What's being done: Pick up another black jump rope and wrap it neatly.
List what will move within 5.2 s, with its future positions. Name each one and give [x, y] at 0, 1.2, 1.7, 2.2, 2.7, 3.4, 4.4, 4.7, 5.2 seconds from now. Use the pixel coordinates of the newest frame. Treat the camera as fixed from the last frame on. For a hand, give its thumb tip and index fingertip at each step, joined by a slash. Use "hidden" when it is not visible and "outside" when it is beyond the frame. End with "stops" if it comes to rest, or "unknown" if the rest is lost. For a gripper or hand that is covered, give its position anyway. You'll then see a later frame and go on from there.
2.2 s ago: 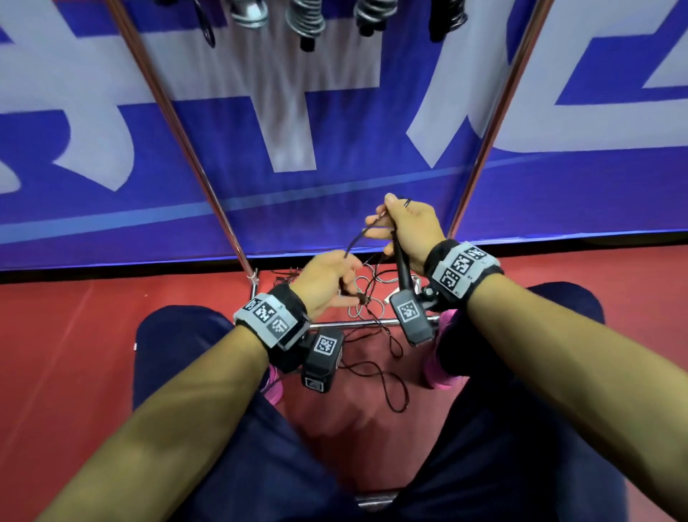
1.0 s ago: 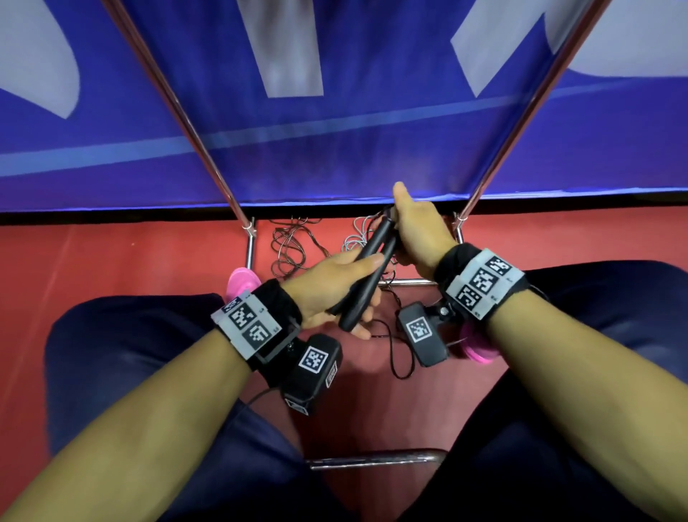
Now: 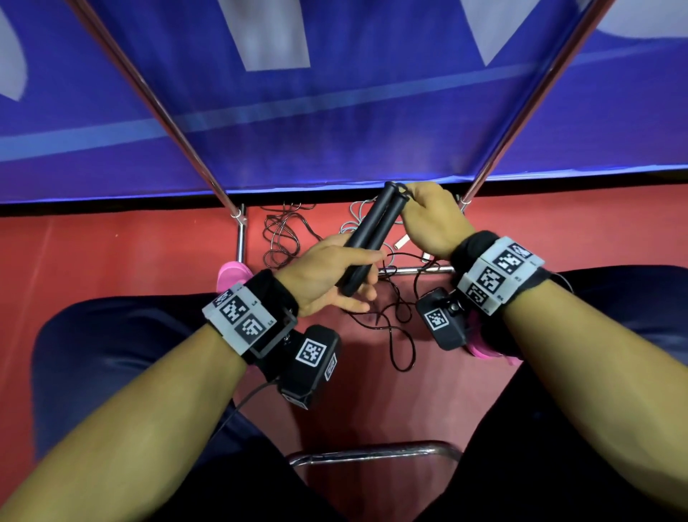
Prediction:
black jump rope: [371, 237] [299, 202] [307, 197] [319, 158] [383, 255] [348, 186] [368, 201] [369, 202] [361, 222]
left hand: [388, 259]/[383, 257] [318, 195]/[319, 210] [316, 166]/[331, 197] [313, 130]/[328, 180] [387, 213]/[370, 280] [323, 138]/[358, 204] [373, 170]/[352, 219] [366, 172]/[340, 220] [342, 196]/[332, 226]
right hand: [400, 199]/[402, 219] [354, 212]/[362, 237] [323, 242]/[337, 277] [367, 259]/[366, 259] [385, 218]/[407, 206] [362, 212]/[376, 222] [365, 234]/[371, 237] [348, 247]/[361, 252] [350, 269]/[355, 262]

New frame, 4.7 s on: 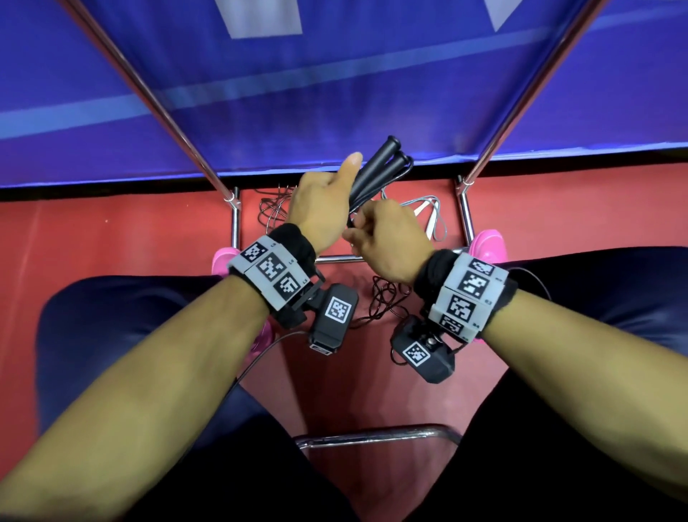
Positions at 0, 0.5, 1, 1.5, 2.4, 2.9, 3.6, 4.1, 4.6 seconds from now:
black jump rope: [368, 184] [359, 206] [376, 260] [374, 193] [355, 184] [357, 169] [352, 168] [353, 203] [379, 246]
left hand: [364, 151]/[337, 204] [338, 179]/[327, 211] [369, 217]/[345, 247] [357, 140]/[375, 203] [347, 151]/[355, 182] [346, 147]/[340, 183] [327, 140]/[314, 185] [345, 168]/[322, 207] [372, 190]/[344, 233]
right hand: [345, 233]/[359, 238] [348, 256]/[353, 250] [367, 241]/[394, 229] [368, 185]/[377, 198] [344, 206]/[360, 229] [338, 186]/[353, 225] [327, 198]/[353, 231] [355, 246]/[362, 244] [363, 219]/[374, 214]

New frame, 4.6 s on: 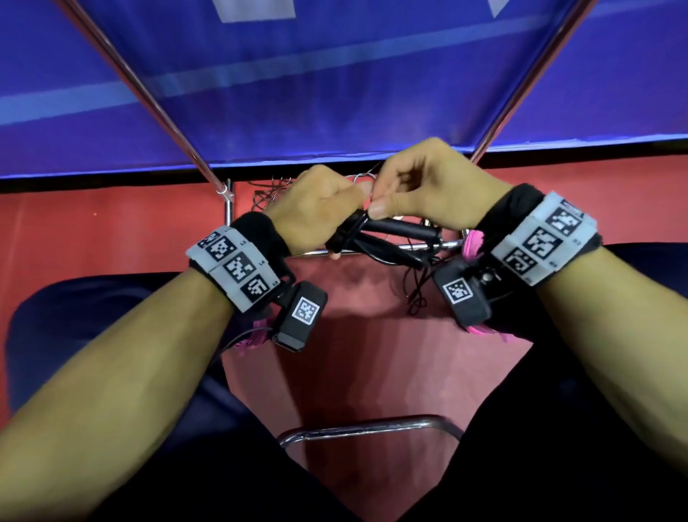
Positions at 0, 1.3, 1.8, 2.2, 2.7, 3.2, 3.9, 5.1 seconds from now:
black jump rope: [376, 238] [347, 170] [342, 147] [350, 167] [347, 157] [343, 168] [370, 230] [262, 172]
left hand: [368, 181]/[341, 225] [325, 128]/[343, 154] [314, 141]/[308, 156] [326, 110]/[333, 157] [319, 123]/[310, 166] [337, 119]/[309, 164] [388, 204]/[349, 213] [247, 152]/[246, 177]
right hand: [360, 211]/[371, 206] [325, 181]/[329, 193] [326, 177]/[339, 202] [331, 186]/[349, 218] [321, 177]/[341, 215] [337, 212]/[347, 212] [358, 200]/[387, 196] [340, 216]/[357, 219]

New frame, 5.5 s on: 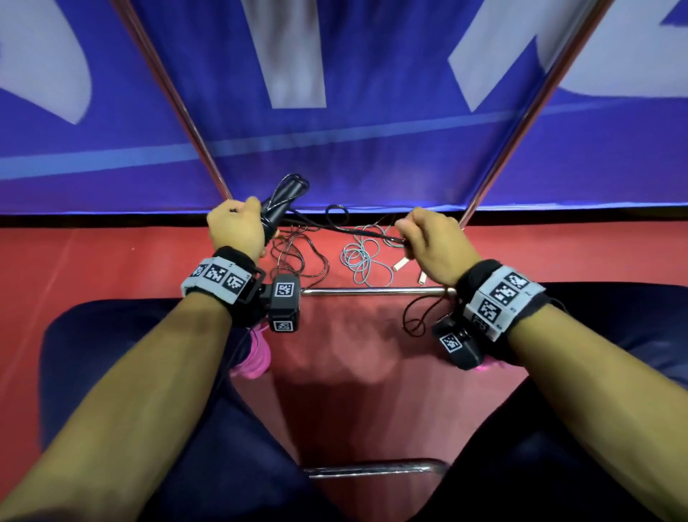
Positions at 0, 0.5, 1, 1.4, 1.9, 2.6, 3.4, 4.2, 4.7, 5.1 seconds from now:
black jump rope: [275, 210] [270, 222] [288, 212] [351, 229] [335, 228] [358, 295] [353, 225] [347, 215] [349, 213] [341, 206]
left hand: [261, 199]/[263, 217] [247, 209]/[250, 228] [274, 194]/[266, 218] [339, 202]/[323, 225] [318, 203]/[326, 215] [363, 256]/[343, 277] [344, 202]/[337, 218] [338, 193]/[339, 205] [327, 183]/[347, 195] [311, 174]/[337, 189]
right hand: [394, 224]/[406, 241] [418, 208]/[412, 231] [422, 231]/[421, 223] [324, 257]/[329, 238] [330, 261]/[343, 266] [367, 282]/[382, 271] [350, 228]/[354, 259] [347, 231]/[352, 250] [357, 227]/[358, 236] [353, 215]/[353, 230]

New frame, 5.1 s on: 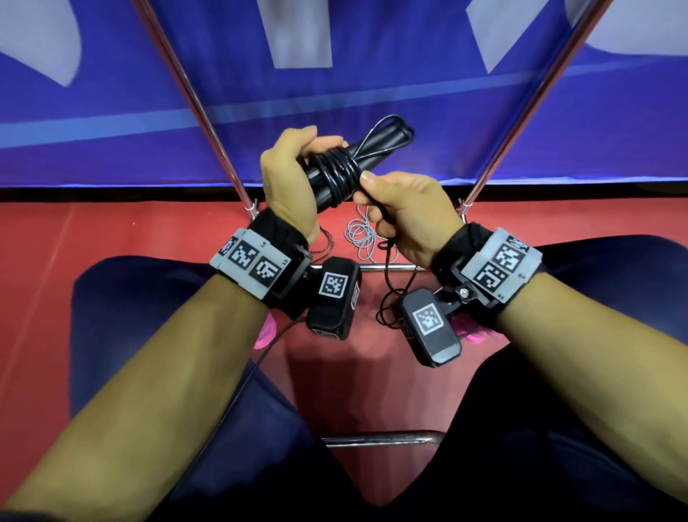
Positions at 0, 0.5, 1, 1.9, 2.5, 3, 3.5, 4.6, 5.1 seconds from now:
black jump rope: [349, 168] [349, 170] [354, 174] [359, 182] [362, 249] [369, 203] [359, 186] [370, 185] [369, 186]
left hand: [318, 132]/[345, 149] [320, 131]/[345, 152] [329, 139]/[344, 158] [356, 166]/[349, 174] [385, 202]/[365, 235] [368, 184]/[367, 185] [354, 163]/[361, 158] [372, 170]/[375, 164] [367, 222]/[367, 170]
right hand: [362, 180]/[362, 195] [344, 197]/[363, 212] [326, 215]/[362, 199] [351, 220]/[357, 214] [367, 247]/[396, 223] [375, 192]/[377, 191] [356, 193]/[374, 217] [373, 189]/[378, 209] [376, 198]/[383, 216]

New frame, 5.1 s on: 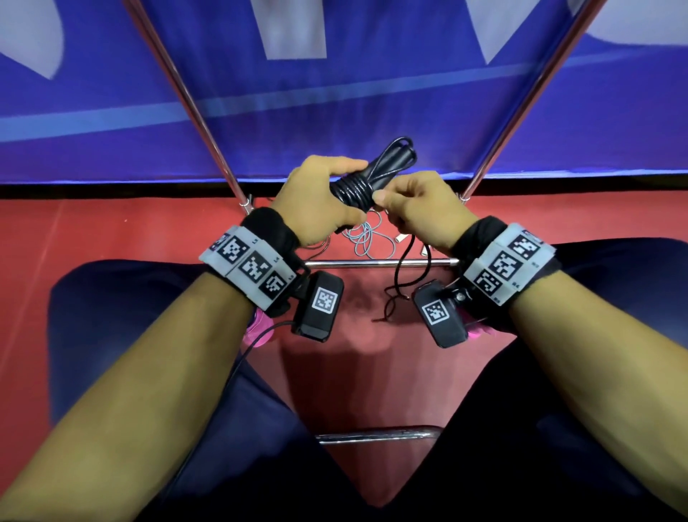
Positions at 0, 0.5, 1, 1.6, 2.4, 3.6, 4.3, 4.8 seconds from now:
black jump rope: [365, 182] [370, 195] [358, 219] [373, 236] [360, 202] [371, 246] [347, 189] [349, 204]
left hand: [363, 218]/[363, 165] [369, 221]/[351, 213] [343, 236]/[347, 225] [361, 257]/[375, 220] [371, 214]/[351, 222] [379, 255]/[362, 245] [362, 193]/[362, 181] [362, 191]/[362, 198]
right hand: [373, 194]/[381, 212] [357, 203]/[382, 233] [364, 238]/[375, 238] [372, 215]/[401, 210] [372, 216]/[376, 210] [376, 248]/[400, 227] [364, 204]/[371, 214] [379, 213]/[378, 207]

